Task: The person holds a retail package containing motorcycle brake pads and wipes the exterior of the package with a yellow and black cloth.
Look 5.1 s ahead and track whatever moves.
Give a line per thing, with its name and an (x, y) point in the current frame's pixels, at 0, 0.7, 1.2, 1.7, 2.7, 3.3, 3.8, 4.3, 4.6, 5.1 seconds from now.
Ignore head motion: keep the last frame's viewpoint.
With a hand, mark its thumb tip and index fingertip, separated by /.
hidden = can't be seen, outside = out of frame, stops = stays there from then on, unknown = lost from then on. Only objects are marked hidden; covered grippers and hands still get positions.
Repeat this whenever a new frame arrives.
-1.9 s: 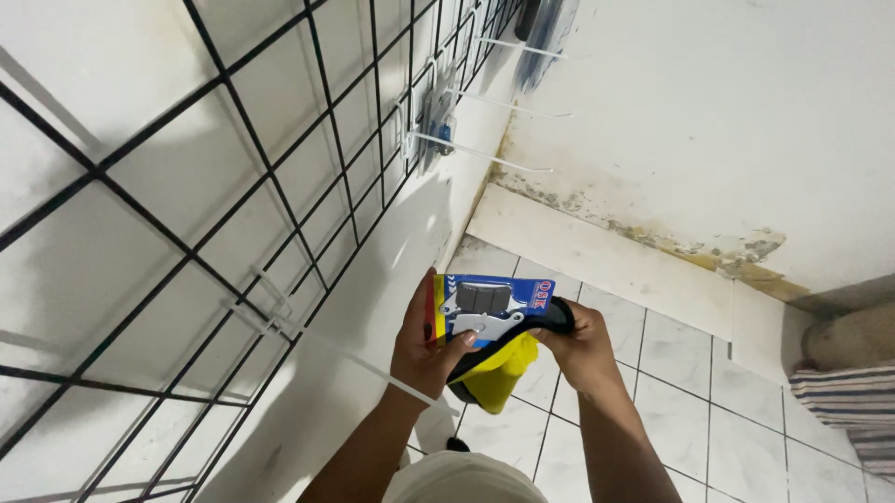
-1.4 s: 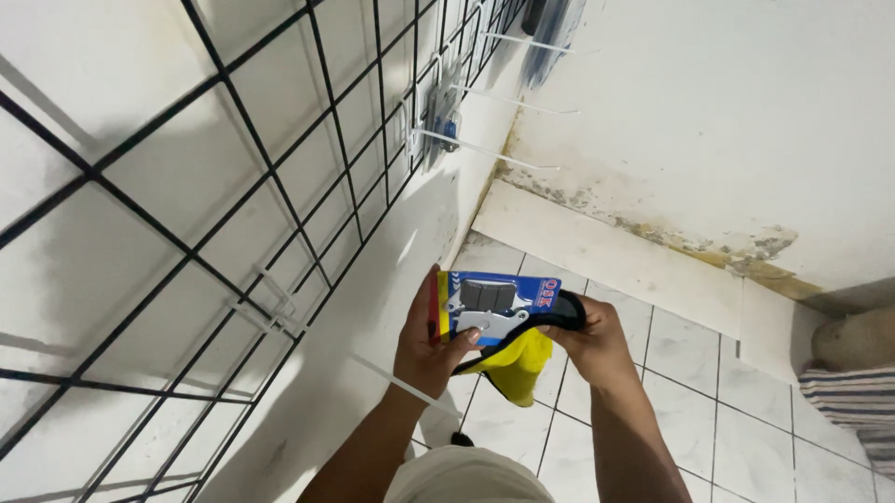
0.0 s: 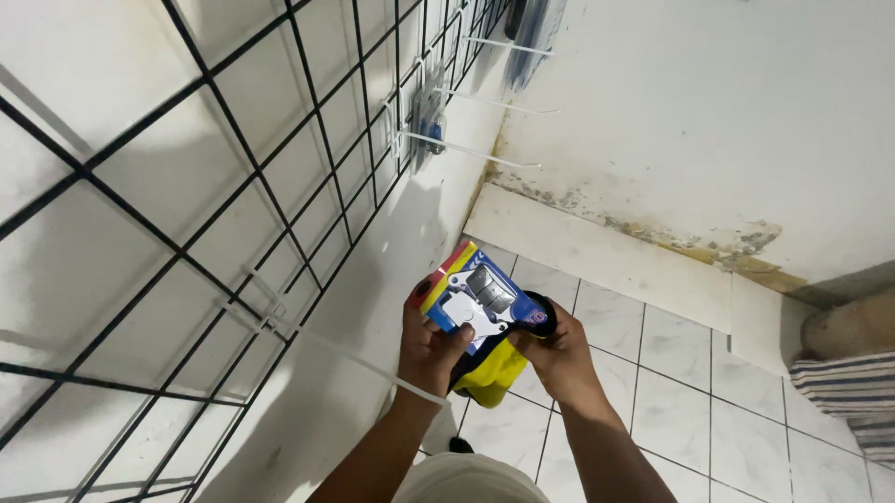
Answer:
blue brake pad package: (478, 299) (480, 303) (481, 308) (485, 313) (493, 318) (484, 314) (478, 305) (473, 299) (477, 304) (465, 299)
left hand: (470, 328)/(430, 281) (471, 327)/(419, 271) (463, 330)/(413, 273) (466, 341)/(417, 286) (479, 358)/(443, 303) (467, 343)/(422, 289) (474, 331)/(456, 298) (467, 335)/(450, 298) (471, 344)/(458, 314) (460, 338)/(446, 304)
right hand: (502, 336)/(511, 313) (506, 338)/(507, 317) (515, 348)/(509, 322) (504, 341)/(503, 319) (509, 345)/(504, 309) (518, 338)/(513, 319) (503, 336)/(517, 326) (496, 357)/(504, 335) (508, 342)/(513, 334) (489, 361)/(497, 334)

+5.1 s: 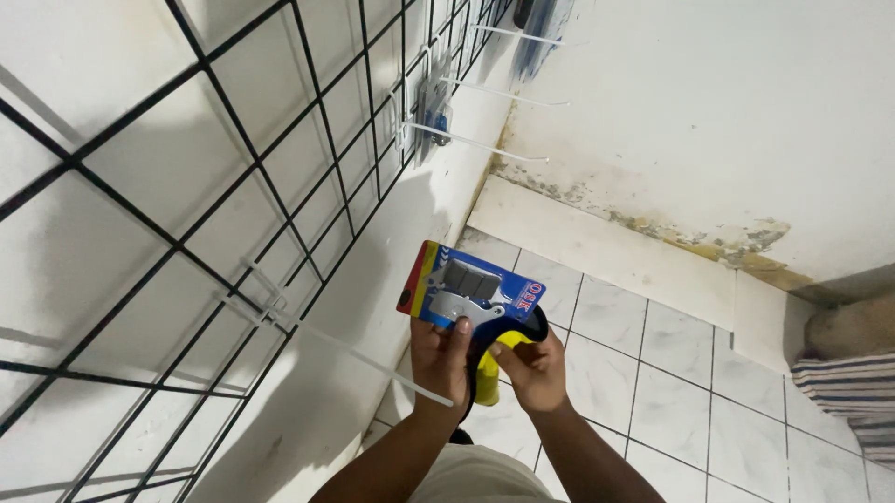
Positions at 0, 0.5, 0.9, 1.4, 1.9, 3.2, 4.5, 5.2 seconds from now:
blue brake pad package: (470, 289) (478, 287) (491, 275) (509, 245) (494, 240) (499, 253) (508, 256) (508, 257)
yellow and black cloth: (494, 354) (495, 356) (496, 339) (499, 330) (493, 330) (494, 325) stops
left hand: (465, 328)/(451, 294) (474, 325)/(460, 293) (482, 297)/(461, 249) (488, 274)/(454, 217) (476, 274)/(438, 218) (481, 289)/(482, 260) (487, 293)/(491, 266) (484, 296)/(486, 277)
right hand: (492, 353)/(501, 326) (489, 346)/(505, 316) (525, 309)/(532, 307) (534, 282)/(536, 273) (519, 276)/(514, 272) (518, 291)/(517, 263) (512, 296)/(517, 269) (511, 296)/(514, 272)

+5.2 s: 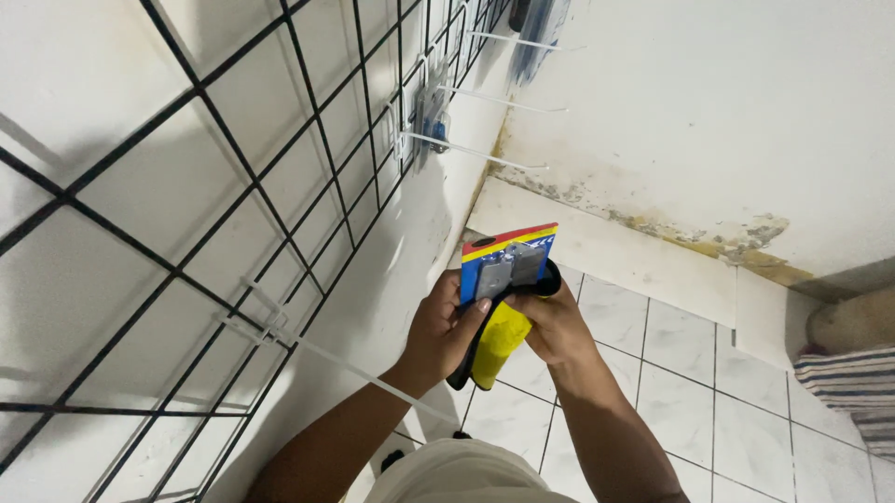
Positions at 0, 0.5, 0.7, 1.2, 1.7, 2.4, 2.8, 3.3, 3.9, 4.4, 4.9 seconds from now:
blue brake pad package: (505, 265) (498, 261) (502, 264) (485, 260) (483, 257) (492, 259) (490, 257) (499, 262) (499, 264) (488, 262) (497, 272)
yellow and black cloth: (498, 331) (494, 339) (499, 333) (497, 334) (487, 334) (491, 343) (491, 354) (496, 346) (496, 360) (494, 351) (505, 352)
left hand: (483, 305)/(484, 287) (476, 294)/(481, 268) (476, 297)/(483, 270) (462, 287)/(469, 259) (461, 287)/(465, 257) (474, 291)/(475, 261) (472, 301)/(435, 243) (484, 311)/(445, 245) (480, 310)/(444, 239) (476, 302)/(436, 236) (480, 308)/(448, 240)
right hand: (510, 303)/(512, 279) (525, 291)/(517, 278) (511, 295)/(510, 278) (510, 295)/(511, 280) (500, 304)/(503, 290) (491, 305)/(500, 280) (515, 295)/(510, 293) (488, 314)/(504, 282) (527, 296)/(522, 303) (506, 318)/(513, 306) (519, 312)/(524, 304)

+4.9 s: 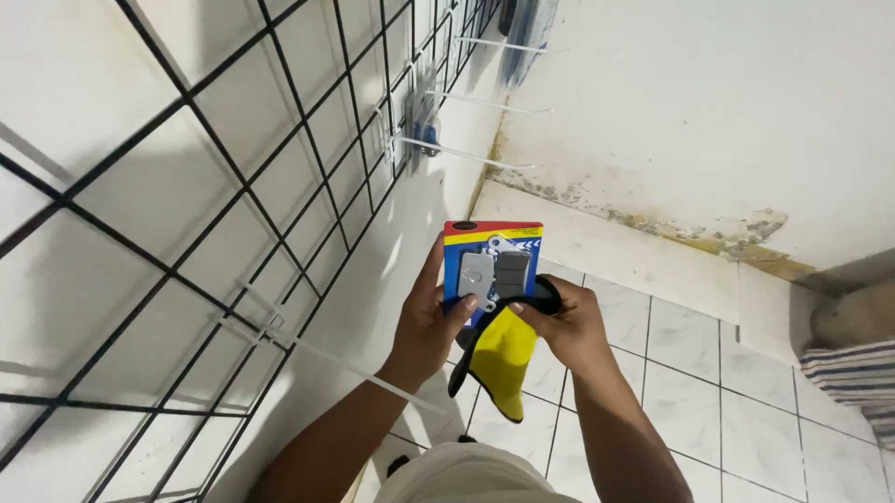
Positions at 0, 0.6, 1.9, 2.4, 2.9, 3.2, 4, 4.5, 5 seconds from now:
blue brake pad package: (491, 270) (501, 279) (494, 278) (498, 276) (499, 272) (483, 268) (484, 281) (485, 288) (479, 289)
yellow and black cloth: (502, 349) (523, 334) (503, 347) (505, 342) (505, 351) (496, 325) (506, 342) stops
left hand: (474, 305)/(441, 240) (484, 313)/(457, 242) (469, 307)/(444, 246) (472, 308)/(461, 245) (467, 311)/(468, 247) (438, 279)/(458, 263) (445, 283)/(464, 280) (451, 293)/(472, 283) (446, 295)/(466, 288)
right hand: (514, 309)/(519, 300) (539, 275)/(546, 288) (525, 310)/(521, 303) (527, 306)/(523, 300) (547, 275)/(539, 277) (535, 283)/(526, 272) (528, 293)/(524, 279) (526, 289)/(525, 283) (515, 290)/(514, 260)

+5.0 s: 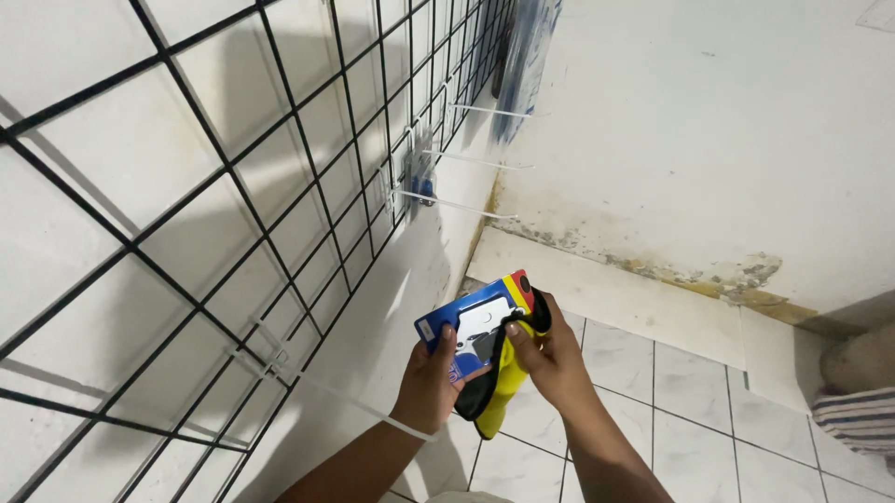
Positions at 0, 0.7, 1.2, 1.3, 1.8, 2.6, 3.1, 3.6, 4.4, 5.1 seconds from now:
blue brake pad package: (477, 327) (482, 326) (470, 305) (475, 305) (498, 295) (503, 307) (499, 314) (488, 322) (507, 340) (507, 332)
yellow and black cloth: (502, 373) (510, 393) (493, 358) (501, 356) (524, 305) (516, 342) (526, 334) (541, 362) (499, 394) (510, 395)
left hand: (446, 333)/(465, 327) (459, 339)/(473, 355) (432, 311)/(464, 305) (437, 311)/(470, 304) (478, 331)/(493, 298) (457, 343)/(495, 322) (458, 349)/(487, 308) (435, 343)/(469, 303) (452, 369)/(483, 324) (456, 362)/(483, 322)
right hand: (511, 327)/(510, 299) (521, 306)/(526, 321) (527, 301)/(513, 298) (536, 307)/(517, 300) (501, 358)/(512, 308) (486, 388)/(486, 339) (494, 390)/(493, 344) (591, 351)/(558, 334) (511, 369)/(514, 351) (507, 379)/(511, 345)

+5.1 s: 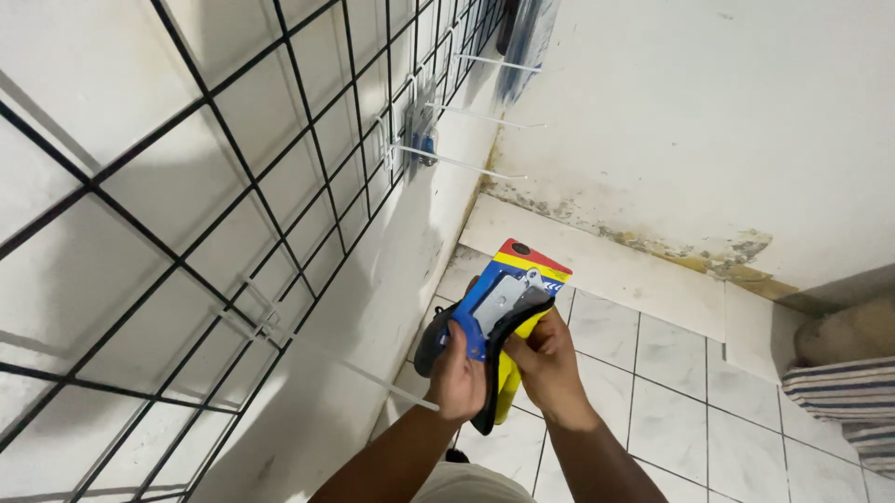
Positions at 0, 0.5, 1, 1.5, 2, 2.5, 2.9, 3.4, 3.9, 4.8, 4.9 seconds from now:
blue brake pad package: (508, 296) (510, 308) (503, 297) (505, 296) (505, 304) (504, 307) (509, 316) (503, 304) (485, 289) (466, 283) (461, 278)
yellow and black cloth: (505, 359) (503, 356) (505, 363) (507, 362) (513, 371) (512, 369) (509, 373) (508, 364) (500, 343) (496, 339) (489, 345)
left hand: (454, 324)/(483, 285) (469, 349)/(493, 305) (443, 323)/(474, 282) (446, 328)/(489, 298) (443, 329)/(483, 303) (443, 334)/(485, 311) (464, 349)/(494, 310) (474, 349)/(470, 317) (431, 309)/(473, 292) (422, 286)/(442, 281) (421, 286)/(440, 278)
right hand: (503, 343)/(510, 310) (517, 337)/(518, 305) (523, 331)/(512, 331) (510, 340)/(513, 317) (530, 341)/(521, 344) (527, 338)/(519, 337) (516, 338)/(516, 323) (517, 319)/(516, 307) (520, 292)/(511, 293) (518, 274)/(517, 265) (510, 286)/(512, 266)

